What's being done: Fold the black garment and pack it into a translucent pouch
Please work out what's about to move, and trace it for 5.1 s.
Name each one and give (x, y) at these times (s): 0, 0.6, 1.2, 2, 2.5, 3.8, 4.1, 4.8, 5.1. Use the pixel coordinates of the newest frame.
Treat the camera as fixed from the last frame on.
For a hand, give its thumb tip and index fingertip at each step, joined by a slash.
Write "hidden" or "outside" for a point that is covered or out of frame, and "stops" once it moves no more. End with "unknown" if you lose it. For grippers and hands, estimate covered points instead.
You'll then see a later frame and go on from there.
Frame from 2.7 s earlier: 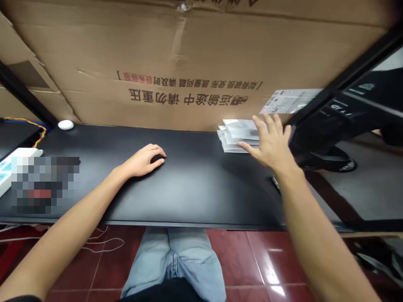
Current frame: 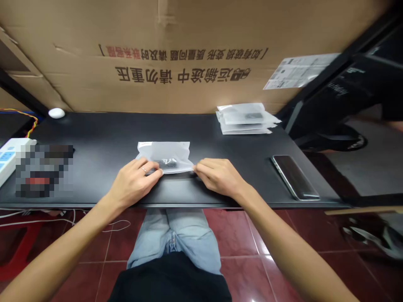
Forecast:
translucent pouch: (164, 158) (175, 156) (176, 154) (173, 154) (174, 154) (136, 129) (130, 123) stops
black garment: hidden hidden (178, 162) (175, 169) (176, 179) (192, 171) (191, 170) (198, 168) (195, 165)
left hand: (157, 171)/(158, 174) (148, 175)/(146, 172) (163, 161)/(159, 164) (164, 169)/(164, 168) (156, 164)/(155, 167) (148, 138)/(149, 129) (140, 130)/(142, 123) (195, 178)/(195, 162) (187, 168)/(198, 153)
right hand: (197, 168)/(200, 176) (209, 166)/(213, 172) (207, 166)/(203, 162) (186, 167)/(176, 159) (191, 181)/(174, 177) (198, 182)/(194, 176) (199, 181)/(192, 174) (207, 175)/(203, 160) (205, 174)/(204, 161)

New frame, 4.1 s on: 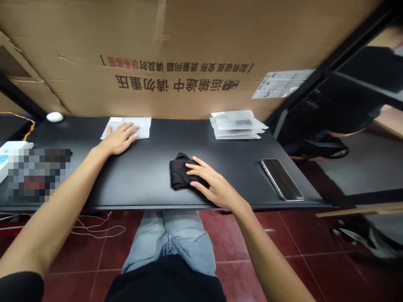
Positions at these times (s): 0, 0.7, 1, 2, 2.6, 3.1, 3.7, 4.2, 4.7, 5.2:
black garment: (186, 172) (190, 166) (189, 163) (171, 162) (164, 162) (157, 165) (160, 174) (162, 181) (165, 175) (166, 177)
left hand: (137, 134)/(140, 128) (190, 180)/(190, 165) (183, 170)/(193, 156) (147, 162)/(152, 152) (135, 155)/(138, 146) (125, 184)/(128, 183) (126, 187)/(132, 184) (145, 171)/(152, 164) (146, 141)/(145, 135) (164, 168)/(161, 148)
right hand: (193, 183)/(187, 177) (201, 177)/(197, 163) (200, 176)/(198, 164) (197, 174)/(195, 174) (201, 161)/(199, 150) (210, 182)/(212, 182) (202, 195)/(204, 195) (202, 177)/(198, 171) (202, 139)/(202, 137) (176, 174)/(177, 149)

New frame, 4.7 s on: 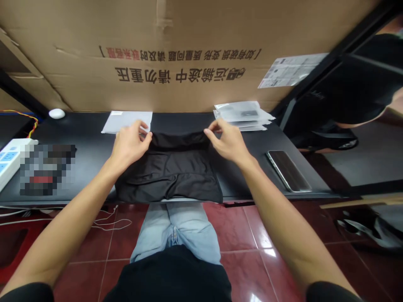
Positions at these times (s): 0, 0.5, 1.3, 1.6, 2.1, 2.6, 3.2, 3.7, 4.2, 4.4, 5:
translucent pouch: (239, 111) (239, 111) (239, 111) (237, 111) (182, 140) (177, 152) (168, 152) (175, 154) stops
black garment: (171, 169) (172, 171) (172, 179) stops
left hand: (150, 136)/(148, 130) (168, 163)/(164, 142) (152, 177)/(148, 151) (149, 175)/(147, 151) (158, 164)/(156, 139) (176, 172)/(180, 156) (201, 160)/(201, 161) (170, 166)/(173, 167) (145, 169)/(145, 163) (159, 168)/(159, 162) (164, 158)/(162, 160)
right hand: (206, 132)/(207, 130) (180, 168)/(181, 143) (217, 142)/(220, 121) (246, 118)/(247, 107) (199, 145)/(189, 137) (210, 161)/(201, 160) (209, 163)/(203, 160) (206, 162)/(203, 166) (207, 160)/(205, 163) (207, 161)/(205, 164) (192, 175)/(186, 170)

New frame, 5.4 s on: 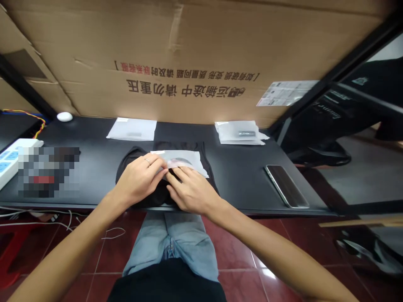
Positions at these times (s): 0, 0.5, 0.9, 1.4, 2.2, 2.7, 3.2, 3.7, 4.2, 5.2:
translucent pouch: (180, 161) (174, 164) (173, 144) (133, 125) (134, 128) stops
black garment: (175, 171) (172, 177) (175, 166) (189, 168) (199, 168) (185, 167) (185, 170) (167, 166) (168, 166) (176, 168)
left hand: (166, 168)/(166, 169) (155, 161)/(152, 153) (154, 144)/(152, 141) (118, 117)/(113, 117) (199, 181)/(197, 174) (167, 169)/(164, 152) (172, 174)/(173, 161) (127, 163)/(121, 150) (135, 157)/(137, 152) (151, 176)/(157, 169)
right hand: (170, 182)/(167, 173) (179, 179)/(173, 167) (190, 171)/(175, 165) (209, 170)/(197, 168) (219, 170)/(210, 161) (207, 179)/(207, 171) (207, 179)/(206, 171) (206, 176)/(205, 165) (205, 171)/(210, 147) (213, 181)/(207, 173)

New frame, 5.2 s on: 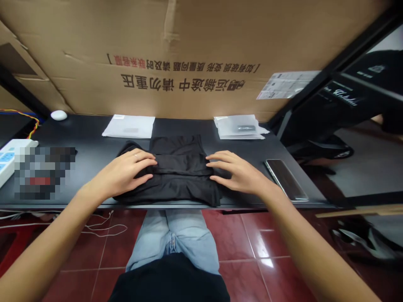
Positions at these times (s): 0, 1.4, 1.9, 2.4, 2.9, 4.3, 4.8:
translucent pouch: (237, 126) (237, 126) (237, 126) (237, 126) (233, 118) (176, 156) (178, 153)
black garment: (174, 165) (167, 166) (168, 164) (173, 180) stops
left hand: (149, 174)/(155, 167) (126, 170)/(117, 157) (142, 176)/(133, 156) (145, 184)/(134, 158) (146, 185)/(135, 159) (201, 167)/(202, 168) (195, 165)/(193, 167)
right hand: (212, 177)/(206, 169) (198, 180)/(204, 157) (189, 193)/(191, 168) (238, 136)/(241, 121) (249, 124)/(248, 119) (205, 164)/(199, 168) (204, 164)/(202, 168)

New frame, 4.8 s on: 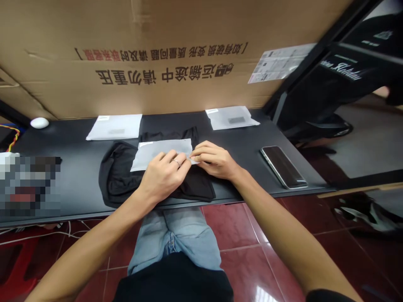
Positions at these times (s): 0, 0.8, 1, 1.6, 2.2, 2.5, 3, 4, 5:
translucent pouch: (162, 153) (164, 153) (163, 153) (164, 156) (163, 154) (159, 151) (118, 112) (117, 124) (114, 125)
black garment: hidden hidden hidden (171, 161) (167, 167) (162, 163) (172, 162) (184, 157) (169, 155)
left hand: (185, 163)/(184, 164) (132, 171)/(134, 168) (139, 172)/(136, 166) (149, 161)/(148, 163) (147, 157)/(142, 154) (148, 152)/(145, 151) (101, 115)/(99, 114) (125, 133)/(126, 124) (142, 164)/(144, 148)
right hand: (194, 160)/(193, 164) (197, 157)/(195, 162) (196, 156)/(196, 159) (196, 167)/(187, 155) (175, 162)/(170, 161) (173, 159)/(165, 158) (193, 164)/(176, 163) (206, 153)/(196, 154) (197, 161)/(196, 159)

